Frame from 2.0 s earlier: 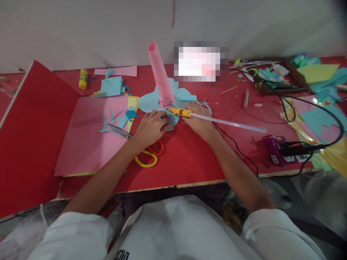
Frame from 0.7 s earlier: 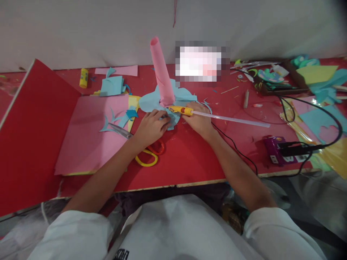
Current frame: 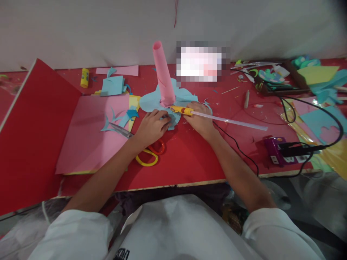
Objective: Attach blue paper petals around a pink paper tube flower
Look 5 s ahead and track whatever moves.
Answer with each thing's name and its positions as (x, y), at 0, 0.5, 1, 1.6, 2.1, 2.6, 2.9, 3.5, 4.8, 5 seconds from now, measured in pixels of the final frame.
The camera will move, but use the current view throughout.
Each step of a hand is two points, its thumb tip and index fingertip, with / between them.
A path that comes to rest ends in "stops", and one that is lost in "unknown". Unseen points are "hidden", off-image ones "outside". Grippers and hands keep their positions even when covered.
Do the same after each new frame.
yellow hot glue gun: (184, 110) (185, 112) (185, 111) (184, 112) (190, 111) (199, 105) (201, 105) (201, 104) (185, 117) (185, 117)
pink paper tube flower with blue petals: (166, 89) (166, 88) (166, 88) (166, 89) (167, 87) (165, 84) (164, 81) (162, 85) (163, 89) (163, 89)
light blue paper strip: (124, 120) (124, 120) (124, 120) (124, 120) (124, 120) hidden hidden hidden (127, 114) (126, 108)
left hand: (169, 124)/(171, 121) (169, 124)/(171, 121) (169, 123)/(171, 121) (169, 124)/(171, 121) (166, 107)/(165, 102) unknown
right hand: (185, 113)/(187, 114) (184, 114)/(186, 114) (186, 113)/(187, 114) (185, 113)/(185, 115) (191, 112)/(192, 113) (196, 107)/(198, 109) (198, 106)/(199, 108) (198, 105)/(199, 108) (183, 116)/(185, 120) (184, 116)/(185, 119)

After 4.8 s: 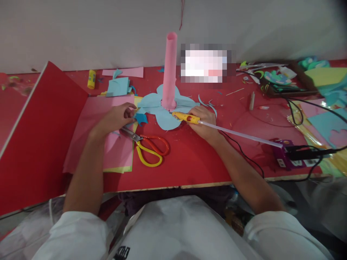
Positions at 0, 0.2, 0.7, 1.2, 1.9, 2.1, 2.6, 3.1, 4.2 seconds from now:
light blue paper strip: (133, 114) (132, 108) (152, 108) (162, 116) (162, 116) (162, 116) (163, 116) (168, 119) (170, 122)
left hand: (137, 119)/(136, 111) (132, 110)/(129, 112) (154, 110)/(155, 106) (159, 114)/(160, 114) (159, 113)/(160, 114) (159, 113)/(160, 113) (159, 115)/(161, 114) (164, 118)/(167, 118) (171, 123)/(171, 120)

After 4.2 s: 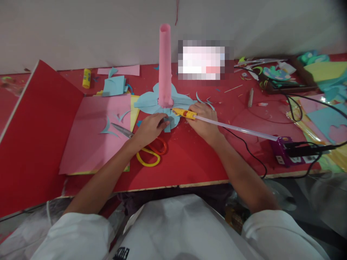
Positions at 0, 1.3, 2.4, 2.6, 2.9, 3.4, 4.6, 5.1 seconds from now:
yellow hot glue gun: (187, 113) (180, 117) (184, 115) (184, 115) (184, 115) (183, 115) (180, 116) (181, 116)
left hand: (168, 122)/(169, 119) (165, 129)/(171, 124) (168, 132)/(169, 125) (165, 127)/(167, 126) (164, 127)/(169, 124) (165, 127)/(169, 124) (172, 130)/(168, 128) (172, 130)/(168, 127)
right hand: (189, 114)/(188, 116) (181, 116)/(183, 117) (186, 115)/(187, 117) (186, 115)/(187, 117) (186, 115)/(186, 117) (185, 114)/(186, 117) (182, 116)/(182, 117) (181, 116)/(183, 118)

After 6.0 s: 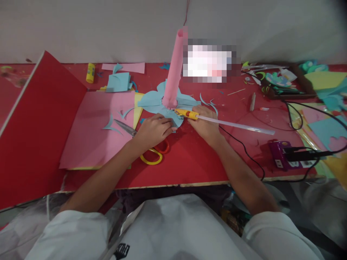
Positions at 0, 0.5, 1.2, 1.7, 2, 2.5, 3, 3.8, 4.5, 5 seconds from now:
yellow hot glue gun: (189, 114) (182, 116) (183, 115) (186, 115) (187, 115) (184, 116) (182, 117) (184, 116) (190, 113) (192, 112)
right hand: (190, 115)/(191, 118) (184, 115)/(185, 116) (185, 115)/(185, 117) (186, 115)/(187, 117) (188, 115)/(188, 117) (186, 116)/(186, 118) (185, 116)/(184, 117) (186, 115)/(186, 117) (191, 115)/(192, 116) (192, 116)/(192, 117)

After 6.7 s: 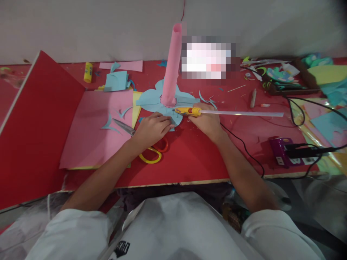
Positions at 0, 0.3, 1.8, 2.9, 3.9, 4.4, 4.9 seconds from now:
yellow hot glue gun: (191, 111) (189, 112) (183, 114) (183, 113) (182, 115) (183, 114) (185, 113)
right hand: (191, 114)/(192, 114) (189, 113)/(191, 115) (184, 113)/(185, 115) (182, 114)/(185, 115) (184, 114)/(184, 115) (186, 114)/(185, 115) (187, 113)/(187, 115)

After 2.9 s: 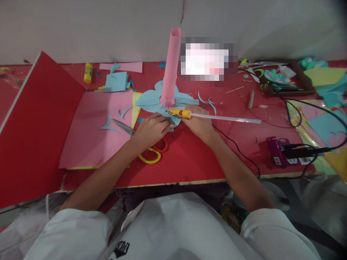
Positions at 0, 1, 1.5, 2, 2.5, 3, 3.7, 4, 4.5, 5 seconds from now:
yellow hot glue gun: (182, 113) (181, 116) (182, 115) (184, 114) (187, 112) (189, 110) (191, 110) (192, 110) stops
right hand: (182, 115)/(184, 116) (184, 115)/(183, 116) (185, 115)/(184, 116) (186, 114)/(186, 116) (186, 114)/(186, 115) (189, 114)/(187, 112) (190, 114)/(189, 111) stops

